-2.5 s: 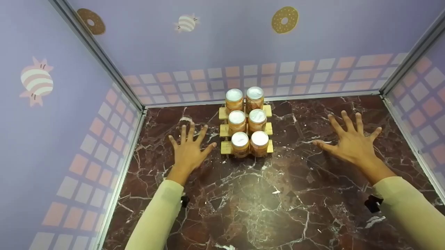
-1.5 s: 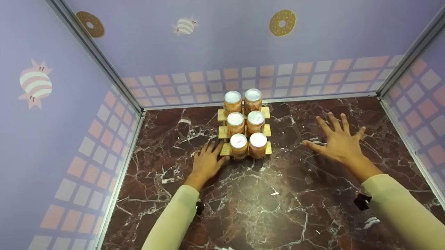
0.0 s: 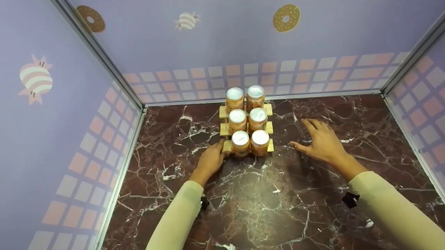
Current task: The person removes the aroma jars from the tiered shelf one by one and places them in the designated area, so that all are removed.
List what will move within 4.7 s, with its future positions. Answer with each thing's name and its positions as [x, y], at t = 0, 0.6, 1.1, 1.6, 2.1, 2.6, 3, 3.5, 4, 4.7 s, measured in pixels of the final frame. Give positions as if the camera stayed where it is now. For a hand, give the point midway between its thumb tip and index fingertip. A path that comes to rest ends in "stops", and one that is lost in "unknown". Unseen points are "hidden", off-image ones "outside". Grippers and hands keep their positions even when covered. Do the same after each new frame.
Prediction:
orange aroma jar with white lid: [260, 142] [260, 142] [260, 142] [260, 142] [260, 142] [260, 142] [261, 142] [274, 139] [291, 134] [303, 130]
right hand: [295, 128] [281, 136] [270, 140] [262, 139] [258, 138] [256, 137] [258, 137] [272, 135] [290, 129] [303, 125]

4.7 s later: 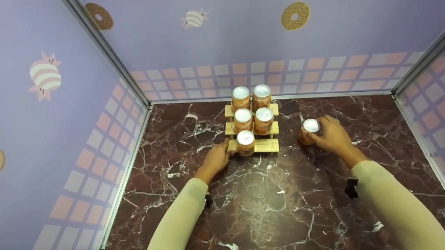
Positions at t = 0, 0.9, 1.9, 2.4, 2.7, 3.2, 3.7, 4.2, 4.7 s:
right hand: [309, 126] [312, 125] [311, 122] [309, 117] [302, 117] [288, 122] [280, 131] [270, 136] [260, 139]

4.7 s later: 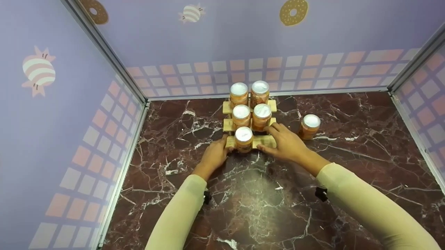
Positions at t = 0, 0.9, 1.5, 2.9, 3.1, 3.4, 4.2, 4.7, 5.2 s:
orange aroma jar with white lid: [243, 139] [244, 139] [243, 139] [265, 143] [271, 143] [280, 142] [302, 141] [313, 141] [324, 136]
right hand: [258, 136] [243, 134] [243, 134] [264, 137] [270, 138] [280, 138] [302, 135] [314, 136] [325, 131]

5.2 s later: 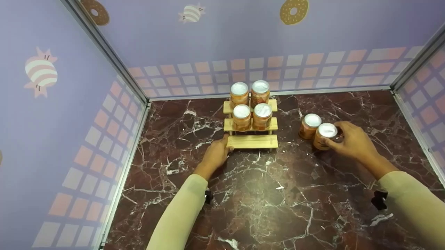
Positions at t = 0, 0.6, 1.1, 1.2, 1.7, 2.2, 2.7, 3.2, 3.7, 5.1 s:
orange aroma jar with white lid: [325, 135] [330, 130] [330, 126] stops
right hand: [326, 131] [332, 125] [332, 121] [332, 120] [331, 121] [332, 121] [333, 120] [333, 120] [333, 114] [285, 116]

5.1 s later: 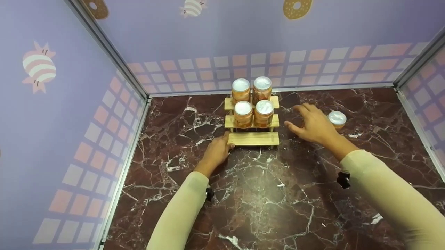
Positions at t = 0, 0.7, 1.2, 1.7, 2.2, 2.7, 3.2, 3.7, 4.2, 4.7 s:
orange aroma jar with white lid: [264, 113] [264, 113] [264, 113] [264, 113] [264, 113] [270, 114] [279, 117] [288, 120] [296, 125] [301, 130]
right hand: [287, 113] [273, 112] [270, 110] [265, 108] [263, 108] [269, 110] [278, 112] [288, 115] [296, 120] [302, 126]

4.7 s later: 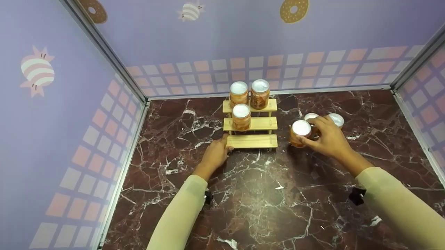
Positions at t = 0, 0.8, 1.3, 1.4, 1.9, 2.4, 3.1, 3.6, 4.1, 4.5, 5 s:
orange aroma jar with white lid: [300, 133] [306, 141] [309, 142] [309, 142] [310, 143] stops
right hand: [300, 128] [306, 135] [309, 137] [309, 137] [311, 137] [311, 138] [313, 139] [313, 139] [312, 134] [304, 129] [286, 124]

